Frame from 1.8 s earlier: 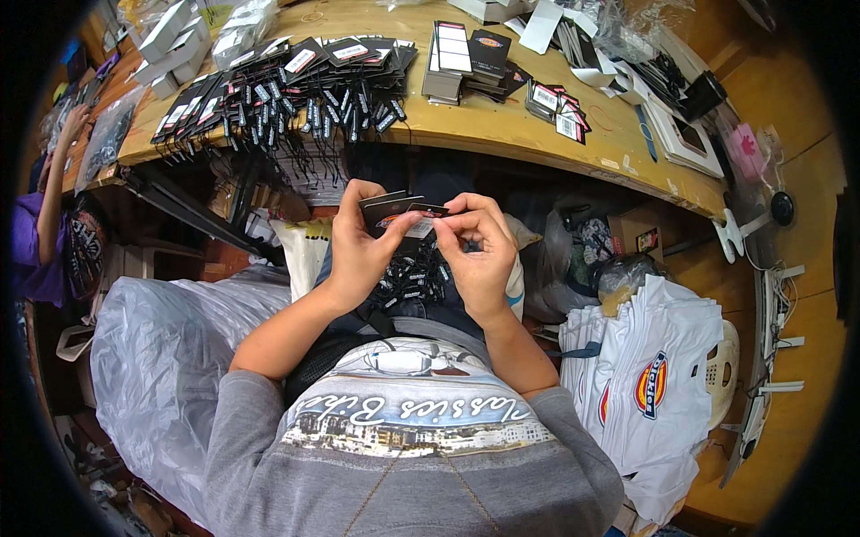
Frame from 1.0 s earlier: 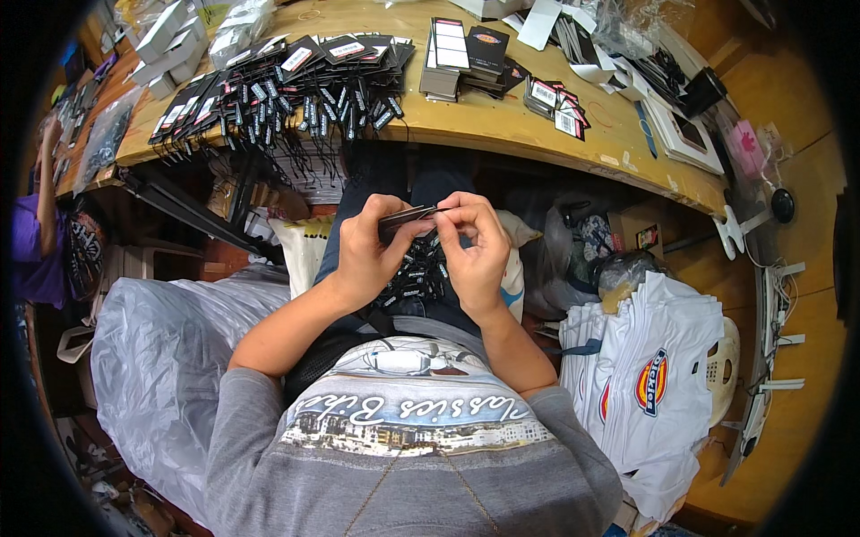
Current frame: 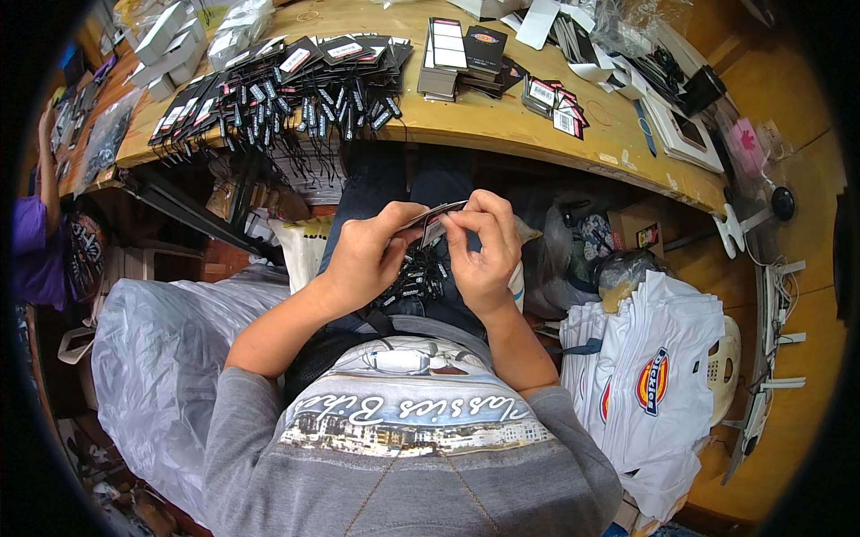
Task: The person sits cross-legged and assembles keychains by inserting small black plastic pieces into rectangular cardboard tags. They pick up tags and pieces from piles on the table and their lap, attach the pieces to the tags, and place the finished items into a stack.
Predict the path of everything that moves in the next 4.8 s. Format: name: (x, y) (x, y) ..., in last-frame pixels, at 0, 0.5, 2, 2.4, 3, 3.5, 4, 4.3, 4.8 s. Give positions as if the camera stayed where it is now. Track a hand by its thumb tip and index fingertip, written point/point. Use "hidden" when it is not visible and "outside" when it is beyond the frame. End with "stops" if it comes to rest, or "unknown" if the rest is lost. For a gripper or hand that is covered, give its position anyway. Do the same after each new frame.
bundle of cardboard hang tags: (430, 216) (430, 221) (424, 231) (426, 246) (411, 263) (407, 268) (439, 215) (433, 207) (442, 195)
black string with plastic seal: (446, 217) (444, 225) (432, 237) (456, 231) (450, 232) (449, 230) (476, 158) stops
left hand: (399, 233)/(420, 207) (411, 221)/(423, 205) (351, 175)/(353, 172) (417, 217)/(430, 209) (432, 229)/(431, 213) (439, 219)/(438, 191) (441, 196)/(436, 188) (440, 193)/(438, 183) (442, 212)/(441, 188)
right hand: (444, 218)/(459, 216) (440, 228)/(457, 228) (448, 245)/(438, 230) (467, 237)/(469, 221) (461, 237)/(460, 224) (454, 236)/(456, 219) (479, 156)/(483, 163) stops

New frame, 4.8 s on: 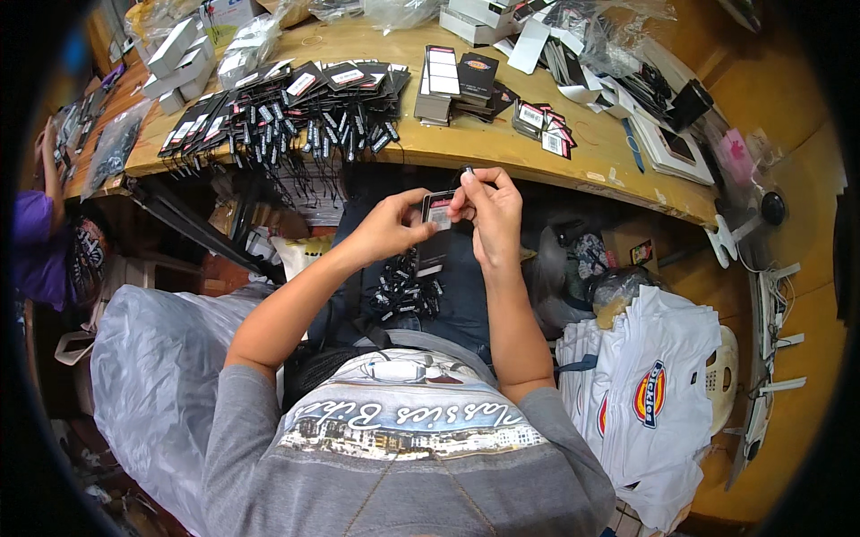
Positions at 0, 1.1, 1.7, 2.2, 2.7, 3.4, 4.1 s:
bundle of cardboard hang tags: (437, 215) (164, 108) (204, 117) stops
left hand: (436, 231)/(435, 208) (154, 125)/(156, 126) (196, 102)/(171, 98) (220, 145)/(207, 135) (401, 251)/(403, 229) (405, 301)/(403, 255) (418, 77)/(412, 60)
right hand: (468, 174)/(471, 178) (400, 326)/(385, 309) (479, 197)/(481, 190) (482, 170)/(489, 162) (473, 165)/(481, 156) stops

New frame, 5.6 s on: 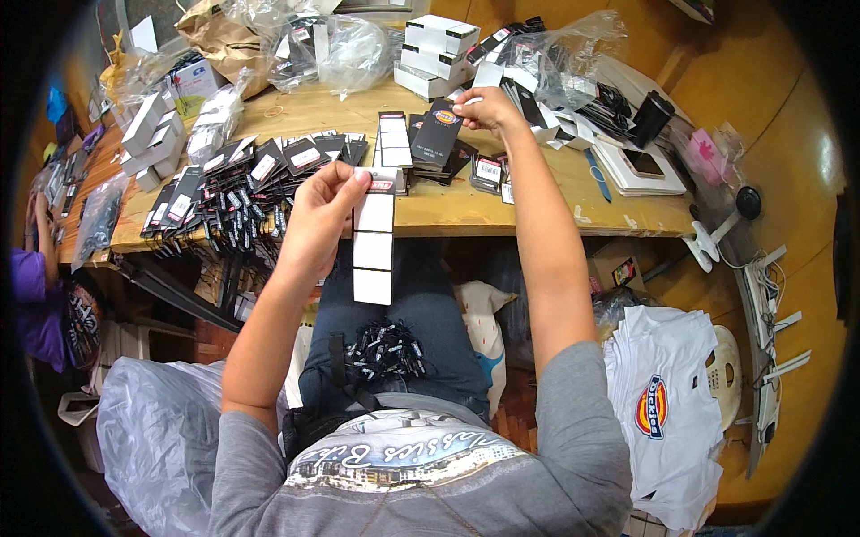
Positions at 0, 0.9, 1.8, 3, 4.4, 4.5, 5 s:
long white cardboard tag: (374, 239) (386, 280) (328, 312) (384, 380) (376, 319) (377, 320) (393, 323)
black Dickies logo tag: (439, 132) (403, 281) (336, 317) (386, 384) (376, 328) (378, 327) (395, 325)
small barcode tag: hidden (522, 191) (338, 297) (400, 375) (403, 324) stops
black string with plastic seal: hidden hidden hidden (481, 296) (420, 325) (420, 325) (416, 314)
left hand: (367, 175)/(366, 186) (397, 246)/(396, 243) (324, 271)/(327, 272) (408, 356)/(408, 354) (391, 328)/(384, 314) stops
right hand: (453, 108)/(456, 105) (524, 193)/(541, 195) (421, 349)/(427, 341) (496, 282)/(491, 271) (411, 331)/(421, 331) (413, 329)/(422, 331) (411, 323)/(419, 320)

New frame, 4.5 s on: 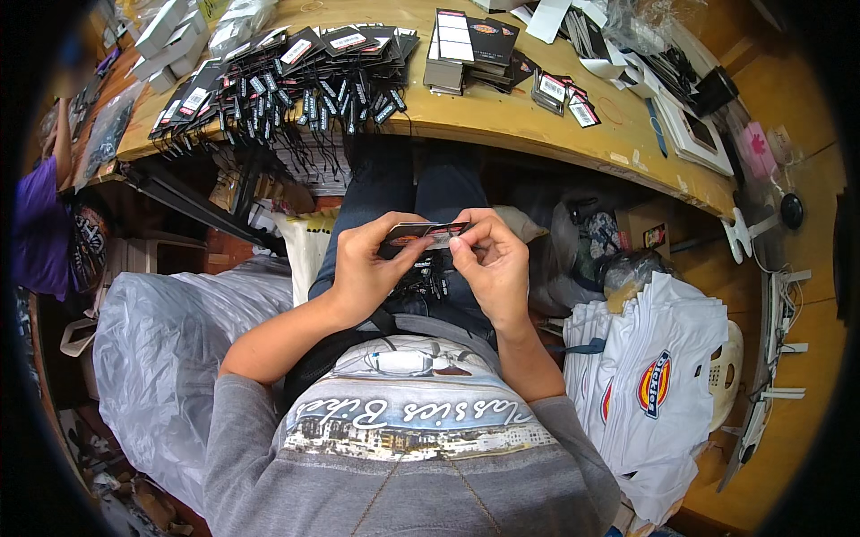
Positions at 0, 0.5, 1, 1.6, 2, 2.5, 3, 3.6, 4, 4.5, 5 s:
long white cardboard tag: (410, 228) (429, 234) (425, 222) (440, 221) (448, 225) (437, 235) (439, 237) (402, 300) (406, 276) (411, 247) (438, 249)
black Dickies logo tag: (408, 238) (429, 238) (420, 231) (437, 229) (446, 232) (437, 243) (437, 245) (421, 286) (413, 272) (437, 245) (447, 246)
small barcode tag: (442, 236) (440, 234) (441, 237) (442, 237) (452, 238) (445, 241) (444, 243) (430, 265) (427, 254) (440, 234) (450, 241)
black string with plastic seal: (458, 240) (456, 227) (457, 221) (461, 230) (464, 225) (450, 244) (447, 243) (435, 246) (434, 243) (428, 238) (470, 242)
left hand: (425, 241)/(421, 223) (425, 242)/(425, 227) (425, 241)/(429, 215) (416, 240)/(430, 214) (415, 247)/(440, 213) (423, 238)/(429, 229) (425, 245)/(434, 235) (423, 232)/(432, 226) (422, 235)/(422, 236) (364, 190)/(375, 184) (436, 228)/(442, 223)
right hand: (450, 244)/(459, 247) (448, 237)/(458, 234) (458, 227)/(464, 224) (459, 236)/(470, 232) (465, 231)/(476, 227) (450, 247)/(462, 245) (448, 244)/(457, 241) (437, 248)/(449, 243) (434, 250)/(447, 244) (460, 249)/(450, 240) (486, 237)/(481, 230)

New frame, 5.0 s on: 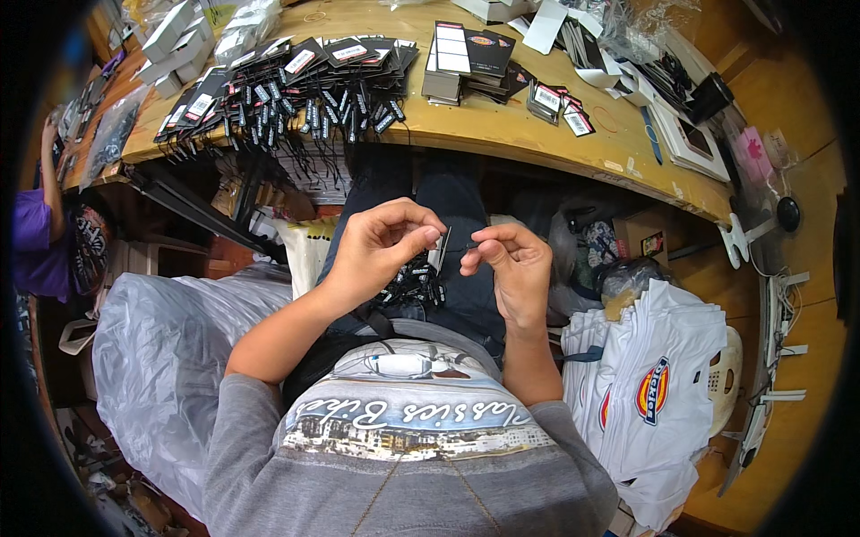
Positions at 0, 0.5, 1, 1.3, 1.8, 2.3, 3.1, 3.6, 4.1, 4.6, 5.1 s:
long white cardboard tag: (435, 254) (419, 260) (424, 274) (454, 240) (450, 219) (456, 218) (217, 79) (199, 85) hidden hidden hidden
black Dickies logo tag: (443, 251) (428, 263) (430, 282) (460, 239) (463, 223) (463, 223) (252, 94) (206, 88) (208, 97) stops
small barcode tag: (446, 246) (455, 233) (462, 223) (466, 217) (470, 198) (408, 180) (248, 147) (195, 100) (204, 105) stops
black string with plastic seal: (466, 247) (463, 245) (462, 239) (493, 169) (492, 155) (502, 161) hidden hidden hidden hidden hidden
left hand: (433, 233)/(439, 228) (444, 245)/(441, 233) (454, 233)/(448, 205) (459, 194)/(466, 190) (458, 173)/(476, 184) (463, 212)/(463, 206) (217, 149)/(216, 119) (188, 100)/(190, 82) (355, 200)/(363, 189) (445, 143)/(453, 129) (444, 55)/(429, 14)
right hand: (482, 242)/(477, 235) (476, 240)/(473, 235) (472, 239)/(468, 231) (495, 177)/(501, 175) (490, 162)/(498, 168) (500, 170)/(510, 170) (405, 333)/(394, 318) (460, 272)/(462, 262) (457, 239)/(453, 234) (558, 65)/(555, 61) (479, 59)/(490, 33)

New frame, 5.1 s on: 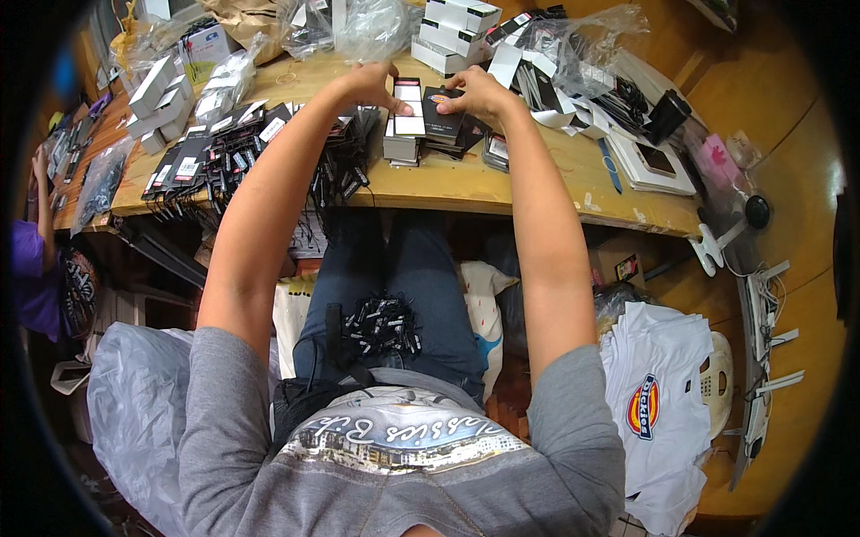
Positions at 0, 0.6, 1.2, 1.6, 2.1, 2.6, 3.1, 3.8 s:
long white cardboard tag: (408, 107) (424, 128) (393, 179) (400, 229) (300, 257) (310, 312) (347, 345) (351, 356)
black Dickies logo tag: (442, 111) (446, 106) (412, 170) (411, 226) (313, 254) (325, 307) (359, 347) (360, 357)
small barcode tag: (499, 149) (499, 149) (504, 144) (425, 207) (316, 239) (331, 296) (368, 348) (369, 361)
black string with plastic seal: hidden hidden hidden hidden hidden (385, 305) (429, 293) (430, 312)
left hand: (404, 113)/(390, 72) (438, 66)/(431, 56) (399, 130)/(397, 122) (410, 190)/(405, 179) (300, 218)/(301, 207) (329, 272)/(333, 269) (369, 330)/(378, 322) (371, 347)/(386, 338)
right hand: (438, 114)/(448, 86) (461, 75)/(465, 59) (508, 136)/(514, 128) (437, 185)/(452, 168) (383, 298)/(381, 294) (386, 300)/(389, 304) (424, 292)/(417, 286) (471, 287)/(464, 287)

